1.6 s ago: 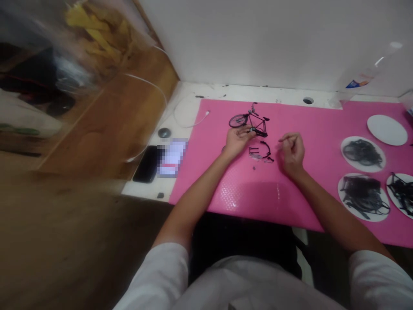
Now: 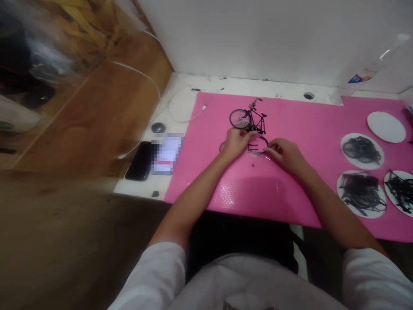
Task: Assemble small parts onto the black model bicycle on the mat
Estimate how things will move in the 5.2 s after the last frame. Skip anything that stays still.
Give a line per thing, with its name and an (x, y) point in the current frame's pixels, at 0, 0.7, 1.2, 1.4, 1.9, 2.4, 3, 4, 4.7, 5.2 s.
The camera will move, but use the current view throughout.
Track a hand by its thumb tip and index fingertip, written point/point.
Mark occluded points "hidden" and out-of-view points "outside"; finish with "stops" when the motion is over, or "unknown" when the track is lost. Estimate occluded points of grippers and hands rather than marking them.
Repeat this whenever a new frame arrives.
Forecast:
black model bicycle: (249, 119) (251, 120) (258, 126) (258, 127) (260, 129) (261, 131) (262, 132) (238, 115) (240, 117) (225, 108)
left hand: (257, 131)/(253, 134) (260, 133)/(258, 130) (263, 140)/(260, 139) (263, 140)/(262, 141) (264, 141)/(263, 142) (269, 145)/(265, 143) (269, 146)/(267, 143) (246, 122)/(243, 121) (248, 121)/(245, 122) (234, 111)/(230, 111)
right hand: (264, 149)/(267, 149) (275, 142)/(276, 146) (271, 142)/(276, 134) (270, 143)/(270, 140) (270, 142)/(275, 144) (274, 139)/(275, 140) (272, 139)/(276, 143) (259, 157)/(255, 149) stops

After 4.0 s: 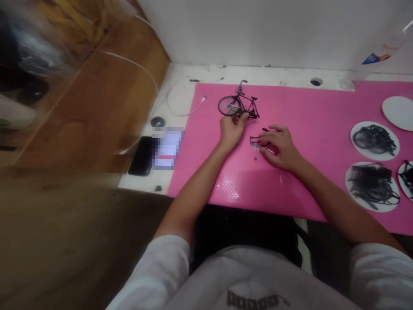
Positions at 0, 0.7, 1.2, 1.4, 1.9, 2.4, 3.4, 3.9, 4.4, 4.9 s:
black model bicycle: (239, 105) (241, 108) (225, 99) (226, 102) (228, 102) (229, 103) (229, 103) (225, 103) (244, 105) (266, 118)
curved black model mudguard: (266, 130) (266, 130) (266, 130) (266, 130) (266, 130) (266, 130) (274, 127) (274, 134) (273, 133) hidden
left hand: (248, 112)/(245, 112) (250, 111)/(247, 113) (234, 101)/(231, 101) (236, 104)/(233, 106) (237, 105)/(234, 108) (238, 106)/(235, 110) (238, 107)/(235, 110) (236, 105)/(233, 109) (255, 111)/(249, 112) (273, 131)/(270, 128)
right hand: (262, 150)/(257, 141) (260, 148)/(256, 140) (260, 148)/(257, 143) (260, 147)/(257, 142) (260, 152)/(257, 140) (264, 142)/(260, 143) (269, 136)/(267, 135) (286, 122)/(278, 125) (280, 126)/(278, 123) (273, 134)/(276, 120)

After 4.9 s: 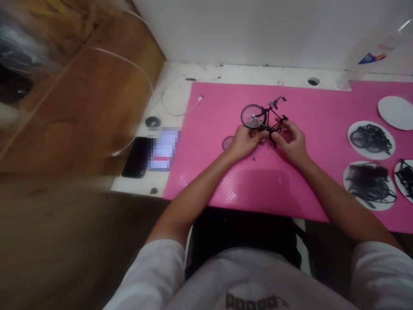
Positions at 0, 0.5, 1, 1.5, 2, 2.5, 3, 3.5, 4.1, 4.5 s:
black model bicycle: (265, 118) (266, 118) (268, 119) (267, 118) (258, 110) (268, 112) (277, 111) (274, 112) (248, 106) (241, 104)
left hand: (271, 130)/(268, 128) (270, 132)/(267, 133) (272, 134)/(268, 137) (269, 133)/(268, 133) (262, 118)/(260, 116) (266, 125)/(266, 119) (276, 135)/(276, 123) (268, 123)/(269, 120) (261, 116)/(255, 113) (253, 114)/(247, 109)
right hand: (271, 134)/(275, 119) (271, 131)/(274, 126) (273, 132)/(273, 131) (277, 131)/(275, 130) (283, 124)/(276, 125) (282, 125)/(277, 125) (269, 135)/(268, 132) (292, 119)/(288, 120) (281, 129)/(273, 127) (273, 136)/(270, 139)

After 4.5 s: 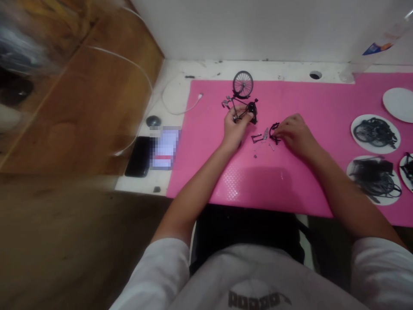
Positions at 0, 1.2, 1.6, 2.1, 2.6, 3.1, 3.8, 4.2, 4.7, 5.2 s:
black model bicycle: (241, 101) (236, 97) (252, 103) (261, 113) (261, 116) (260, 116) (260, 116) (261, 116) (260, 118) (259, 120)
small dark screwdriver: (275, 137) (277, 128) (281, 127) (285, 128) (285, 126) (288, 126) (287, 126) (286, 127) (284, 129) (284, 131)
left hand: (253, 110)/(247, 105) (248, 101)/(243, 99) (267, 118)/(257, 114) (275, 129)/(268, 115) (275, 132)/(271, 122) (274, 130)/(269, 121) (273, 131)/(269, 122) (273, 132)/(269, 122) (274, 132)/(270, 122) (271, 134)/(269, 125)
right hand: (275, 133)/(271, 136) (280, 127)/(274, 128) (280, 128)/(276, 125) (282, 133)/(278, 126) (279, 131)/(280, 125) (281, 129)/(284, 124) (280, 130)/(283, 124) (279, 131)/(281, 124) (278, 131)/(278, 126) (283, 128)/(277, 131)

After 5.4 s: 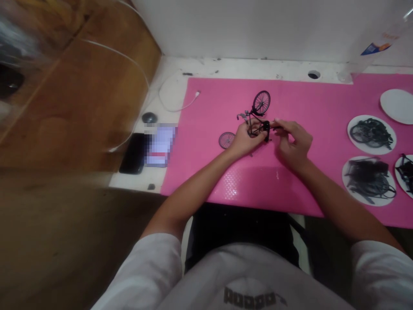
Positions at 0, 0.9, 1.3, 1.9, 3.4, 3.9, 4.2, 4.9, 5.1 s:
right hand: (279, 130)/(273, 122) (273, 131)/(270, 128) (275, 128)/(278, 119) (289, 127)/(278, 124) (269, 137)/(270, 131) (269, 136)/(271, 129) (269, 135)/(270, 130) (285, 125)/(277, 118) (284, 128)/(278, 121)

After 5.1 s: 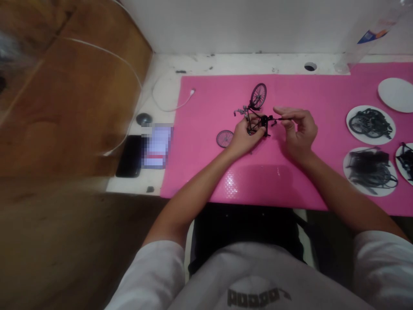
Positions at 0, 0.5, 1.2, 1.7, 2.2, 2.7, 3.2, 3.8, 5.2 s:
black model bicycle: (255, 114) (256, 114) (256, 114) (256, 115) (255, 114) (256, 115) (255, 115) (253, 111) (268, 103)
small dark screwdriver: (283, 119) (280, 122) (282, 120) (281, 120) (278, 120) (277, 117) (274, 122) hidden hidden
left hand: (265, 128)/(264, 117) (265, 129)/(265, 119) (265, 130)/(264, 119) (263, 129)/(265, 119) (264, 129)/(264, 119) (265, 128)/(264, 118) (264, 128)/(264, 118) (265, 123)/(262, 111) (268, 120)/(267, 118)
right hand: (284, 121)/(277, 115) (279, 124)/(279, 120) (279, 120)/(277, 120) (282, 120)/(276, 121) (283, 122)/(274, 118) (275, 121)/(275, 120) (267, 126)/(267, 125) (264, 128)/(265, 122) (268, 122)/(269, 125)

